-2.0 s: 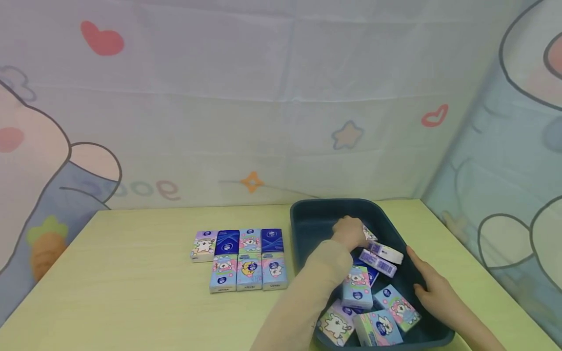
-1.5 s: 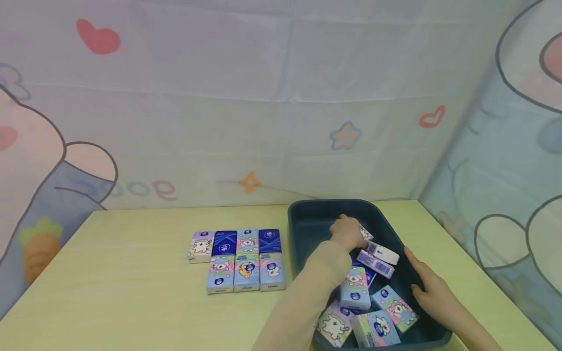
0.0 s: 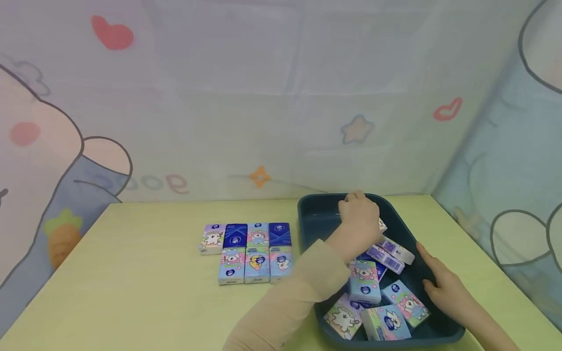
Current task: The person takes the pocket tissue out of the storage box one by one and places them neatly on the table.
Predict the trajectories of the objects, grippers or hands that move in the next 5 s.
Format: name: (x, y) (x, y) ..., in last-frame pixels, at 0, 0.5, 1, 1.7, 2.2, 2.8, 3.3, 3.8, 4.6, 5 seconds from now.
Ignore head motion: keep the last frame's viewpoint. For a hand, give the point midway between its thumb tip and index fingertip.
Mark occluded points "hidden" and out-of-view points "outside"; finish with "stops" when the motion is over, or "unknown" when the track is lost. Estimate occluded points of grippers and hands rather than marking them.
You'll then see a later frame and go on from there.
lilac and green tissue pack with white animal: (380, 224) (361, 222) (335, 234) (284, 256) (264, 262) (223, 259) (210, 260) (206, 264) stops
left hand: (367, 221) (349, 223) (324, 235) (280, 251) (258, 257) (220, 252) (208, 253) (204, 257) stops

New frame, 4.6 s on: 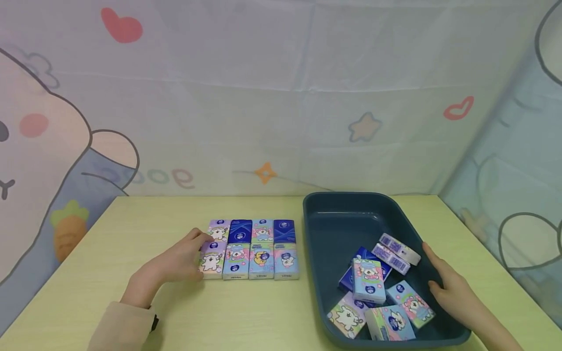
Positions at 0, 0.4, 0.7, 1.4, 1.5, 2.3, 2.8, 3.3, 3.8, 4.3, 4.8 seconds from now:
blue and pink cartoon tissue pack: (369, 280) (369, 280) (369, 280) (369, 280) (369, 280) (369, 280) (369, 280) (369, 280) (368, 279) (350, 270) (310, 263)
left hand: (210, 253) (212, 254) (212, 253) (216, 242) (218, 241) (315, 241) (353, 263) (360, 271) (357, 270) (340, 264) (304, 256)

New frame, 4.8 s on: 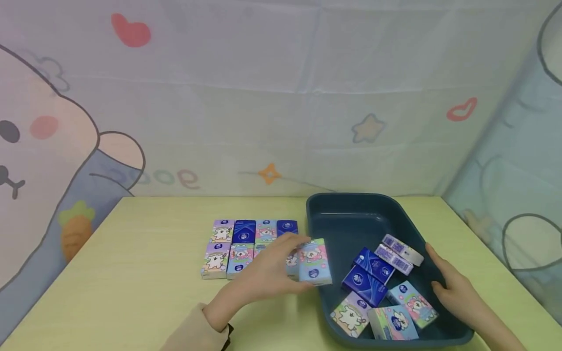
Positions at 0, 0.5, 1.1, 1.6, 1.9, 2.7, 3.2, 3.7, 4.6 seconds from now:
blue and pink cartoon tissue pack: (313, 262) (293, 275) (294, 290) (294, 294) (293, 294) (293, 298) (293, 298) (293, 298) hidden
left hand: (308, 256) (288, 270) (290, 281) (290, 285) (288, 287) (295, 282) (318, 262) (352, 254) (396, 219)

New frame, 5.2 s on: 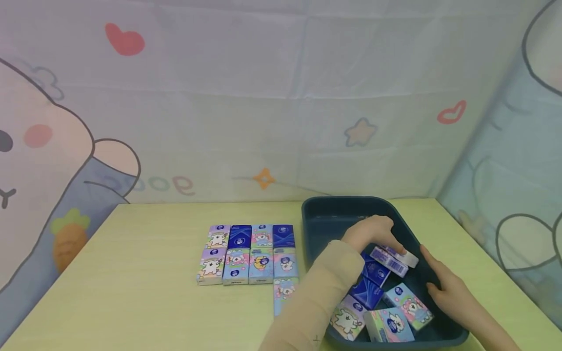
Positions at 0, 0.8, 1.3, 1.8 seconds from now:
lilac and green tissue pack with white animal: (405, 255) (407, 257) (406, 251) (397, 242)
left hand: (391, 234) (388, 246) (394, 235) (386, 233)

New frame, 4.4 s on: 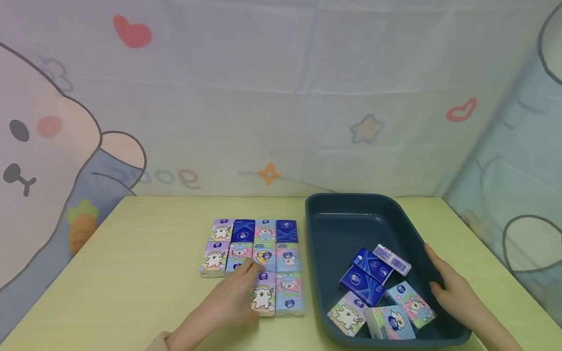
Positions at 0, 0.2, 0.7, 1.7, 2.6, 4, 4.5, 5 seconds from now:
lilac tissue pack with red-capped character: (392, 259) (392, 259) (392, 259) (392, 259) (392, 259) (401, 268) hidden hidden
left hand: (260, 285) (261, 286) (259, 284) (280, 271) (344, 244) (394, 253) stops

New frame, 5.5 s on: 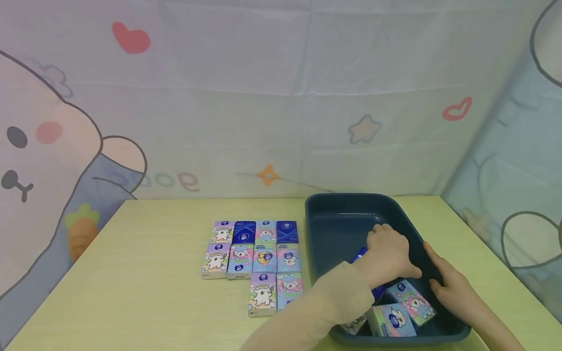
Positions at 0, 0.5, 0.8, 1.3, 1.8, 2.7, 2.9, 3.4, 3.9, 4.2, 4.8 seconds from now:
lilac tissue pack with red-capped character: hidden (398, 260) (372, 253) (338, 260) (295, 271) (237, 289) (233, 289) (234, 293) stops
left hand: (399, 256) (384, 252) (361, 250) (328, 255) (290, 264) (236, 281) (231, 280) (231, 283) (232, 283) (234, 283) (239, 283)

